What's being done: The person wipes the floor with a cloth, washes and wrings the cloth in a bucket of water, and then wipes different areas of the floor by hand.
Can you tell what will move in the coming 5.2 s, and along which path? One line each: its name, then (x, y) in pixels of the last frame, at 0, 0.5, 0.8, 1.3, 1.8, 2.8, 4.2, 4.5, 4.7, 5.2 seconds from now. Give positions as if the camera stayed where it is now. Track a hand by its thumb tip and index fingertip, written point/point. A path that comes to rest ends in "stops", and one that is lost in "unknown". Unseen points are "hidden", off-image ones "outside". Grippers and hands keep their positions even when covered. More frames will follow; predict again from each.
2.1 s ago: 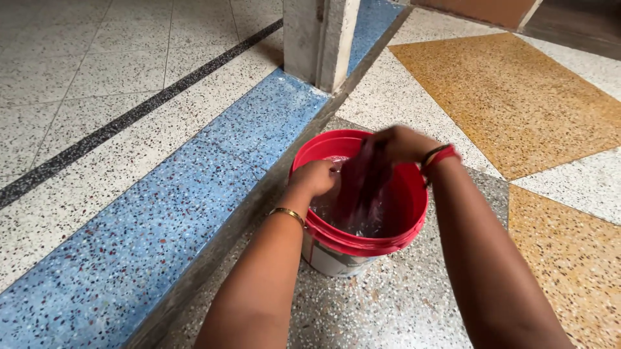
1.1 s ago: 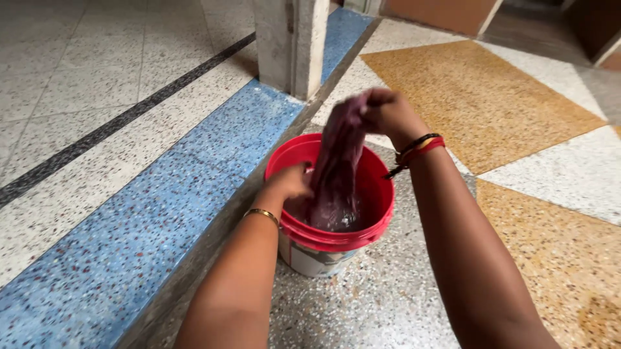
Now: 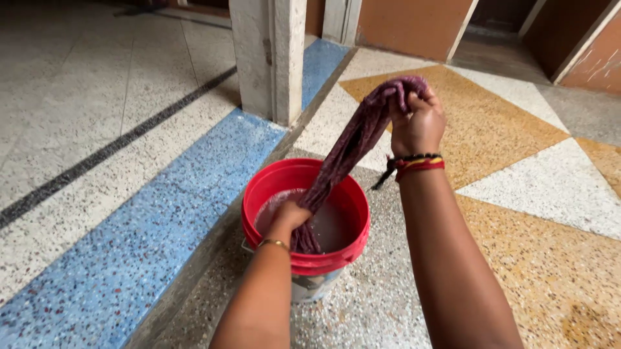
purple cloth rag: (351, 143) (328, 175) (321, 182) (318, 200) (316, 217) (312, 232) (321, 150) (315, 164) (313, 168) (333, 174)
left hand: (312, 220)/(300, 213) (316, 124)/(300, 110) (321, 129)/(307, 106) (311, 220)/(312, 215) (322, 180)/(320, 180) (325, 217)/(322, 220) (300, 172)/(330, 170) (283, 167)/(291, 156) (280, 159)/(286, 156) (337, 182)/(331, 158)
right hand: (413, 94)/(414, 82) (365, 161)/(366, 153) (340, 207)/(330, 201) (331, 216)/(335, 218) (331, 190)/(331, 189) (343, 195)/(342, 191) (341, 124)/(343, 113) (338, 155)/(327, 154) (338, 168)/(341, 149) (358, 155)/(324, 165)

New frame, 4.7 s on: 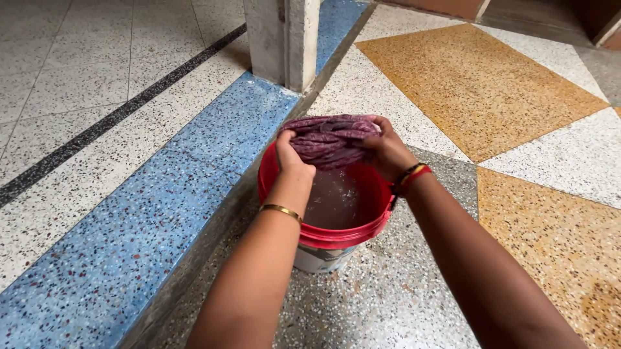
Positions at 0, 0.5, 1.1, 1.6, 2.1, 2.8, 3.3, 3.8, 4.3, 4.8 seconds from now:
purple cloth rag: (330, 140) (354, 147) (346, 165) (318, 152) (308, 151) (286, 160) (284, 167) (337, 132) (370, 130) (451, 128)
left hand: (293, 129)/(299, 125) (359, 156)/(354, 129) (373, 211)/(377, 203) (379, 196)/(393, 181) (376, 193)/(377, 178) (372, 201)/(377, 187) (365, 203)/(377, 193) (338, 178)/(350, 170) (333, 112)/(328, 122) (418, 78)/(420, 93)
right hand: (360, 140)/(364, 118) (383, 126)/(343, 137) (325, 139)/(317, 148) (305, 155)/(311, 158) (296, 154)/(307, 159) (278, 160)/(286, 168) (276, 167)/(285, 174) (350, 102)/(341, 115) (425, 94)/(400, 99) (502, 128)/(498, 121)

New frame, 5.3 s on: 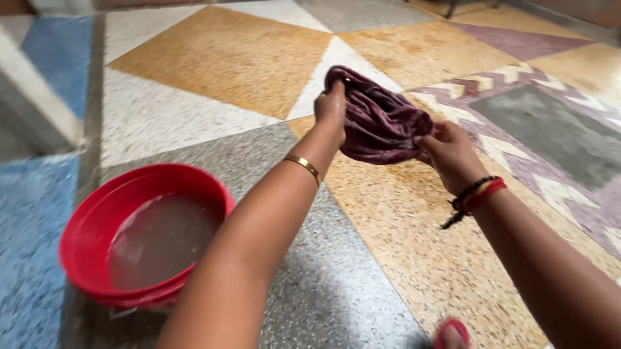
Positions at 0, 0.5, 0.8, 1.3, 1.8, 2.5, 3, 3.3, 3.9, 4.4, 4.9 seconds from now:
purple cloth rag: (378, 120) (536, 151) outside outside outside hidden hidden hidden outside outside outside
left hand: (340, 79)/(344, 94) (498, 105)/(490, 105) (605, 147)/(587, 143) outside outside outside outside outside outside outside outside
right hand: (417, 137)/(419, 127) (593, 173)/(607, 160) outside outside unknown

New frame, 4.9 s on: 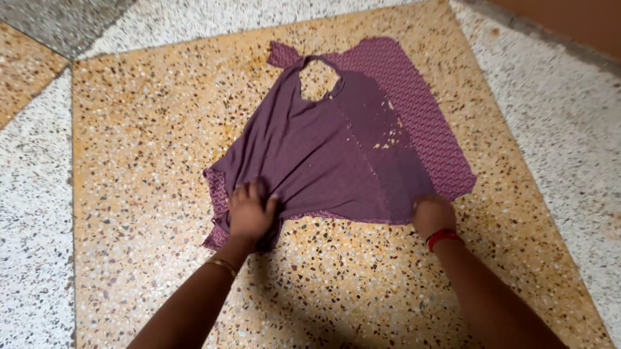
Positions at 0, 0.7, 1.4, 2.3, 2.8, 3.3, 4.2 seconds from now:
purple cloth rag: (340, 147) (330, 138) (308, 117) (318, 82) (321, 82) (320, 68) (280, 28)
left hand: (274, 196)/(254, 179) (262, 141)/(238, 119) (256, 106)/(234, 88) (258, 118)/(240, 104) (260, 126)/(241, 111) (255, 101)/(231, 89) (245, 6)/outside
right hand: (416, 211)/(415, 207) (367, 110)/(385, 91) (353, 73)/(376, 62) (348, 53)/(367, 36) (348, 54)/(368, 35) (341, 46)/(364, 30) (334, 33)/(362, 28)

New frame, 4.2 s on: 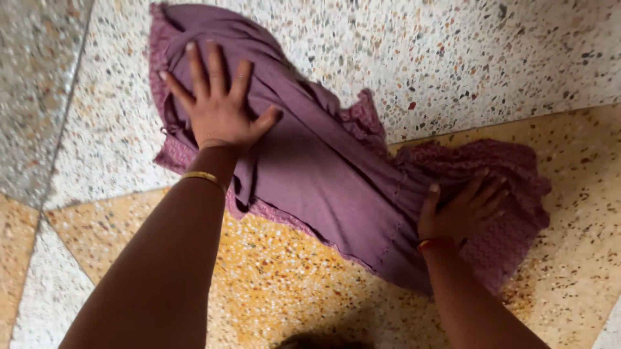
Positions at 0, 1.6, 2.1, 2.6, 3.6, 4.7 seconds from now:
purple cloth rag: (340, 174) outside outside outside outside (360, 86)
left hand: (276, 109)/(242, 61) (247, 85)/(237, 37) (245, 84)/(229, 34) (247, 52)/(196, 1) outside (215, 108)/(161, 51)
right hand: (434, 182)/(490, 171) outside outside outside outside (472, 138)/(519, 107)

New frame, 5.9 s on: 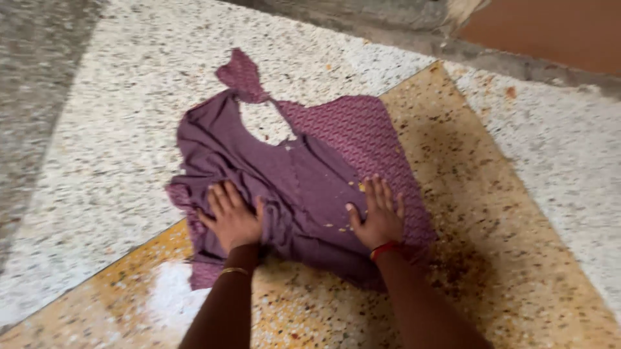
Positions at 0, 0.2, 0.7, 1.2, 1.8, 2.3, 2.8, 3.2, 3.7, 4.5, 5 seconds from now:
purple cloth rag: (306, 189) (310, 187) (350, 150) (366, 95) (323, 78) (415, 86) (371, 88) (367, 82) (431, 89) (427, 98) (470, 111)
left hand: (258, 195)/(224, 180) (271, 175)/(238, 160) (348, 121)/(327, 103) (345, 91)/(321, 79) (342, 103)/(312, 91) (352, 91)/(319, 67) (354, 88)/(323, 63) (348, 96)/(318, 76) (359, 91)/(328, 64) (359, 93)/(329, 67) (434, 115)/(409, 101)
right hand: (350, 207)/(370, 178) (348, 206)/(369, 177) (360, 190)/(368, 162) (368, 63)/(370, 39) (314, 43)/(295, 19) (501, 81)/(513, 74) (391, 84)/(401, 84) (378, 60)/(376, 37) (519, 101)/(538, 76) (514, 116)/(536, 97) (520, 113)/(540, 96)

